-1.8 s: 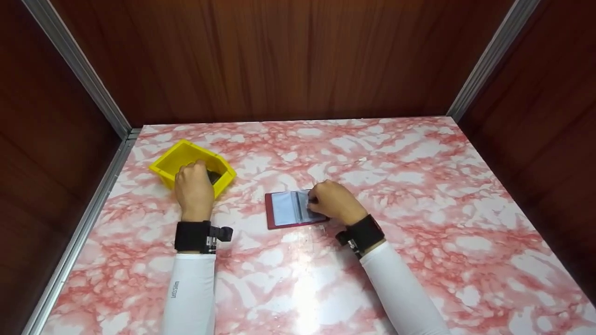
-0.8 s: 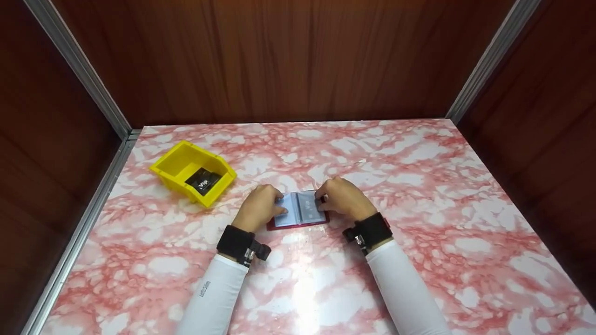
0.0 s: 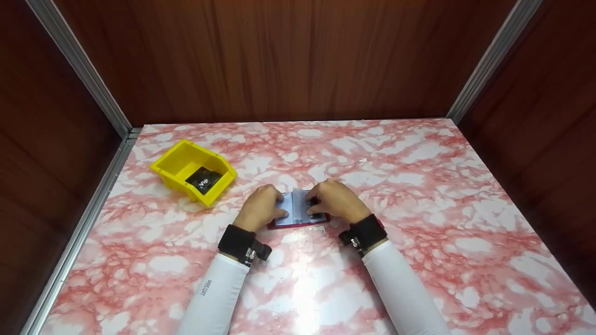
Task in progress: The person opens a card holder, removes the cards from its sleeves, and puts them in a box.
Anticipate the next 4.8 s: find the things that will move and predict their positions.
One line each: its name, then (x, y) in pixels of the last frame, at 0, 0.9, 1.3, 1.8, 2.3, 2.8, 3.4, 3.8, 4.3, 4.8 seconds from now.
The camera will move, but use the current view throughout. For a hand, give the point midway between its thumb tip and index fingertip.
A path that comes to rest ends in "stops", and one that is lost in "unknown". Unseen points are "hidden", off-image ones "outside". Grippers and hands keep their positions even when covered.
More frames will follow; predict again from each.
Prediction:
left hand: (289, 204) (289, 203) (288, 203) (286, 199) (276, 189) (279, 193) (282, 195) (283, 195) (287, 192) (299, 200)
right hand: (312, 206) (304, 202) (305, 198) (312, 181) (299, 198) (299, 205) (296, 210) (292, 209) (311, 194) (321, 198)

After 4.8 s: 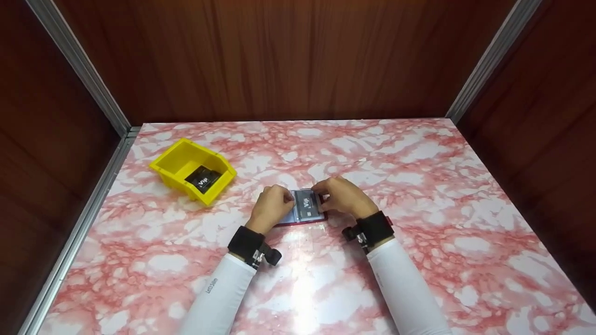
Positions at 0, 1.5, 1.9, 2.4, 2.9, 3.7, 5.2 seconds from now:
black VIP card: (307, 203) (307, 202) (306, 202) (305, 201) (305, 201) (303, 201) (296, 198)

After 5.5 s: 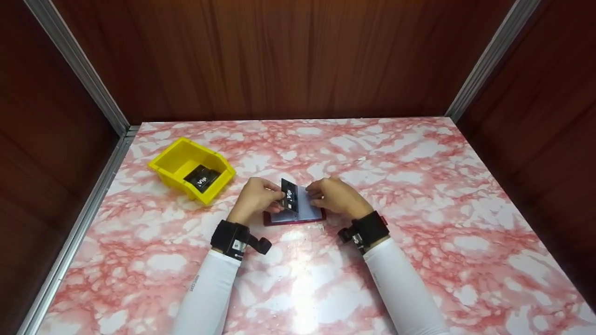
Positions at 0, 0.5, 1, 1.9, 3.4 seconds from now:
black VIP card: (290, 195) (281, 188) (273, 182) (206, 164) (213, 172)
left hand: (287, 191) (279, 184) (269, 178) (203, 158) (205, 169)

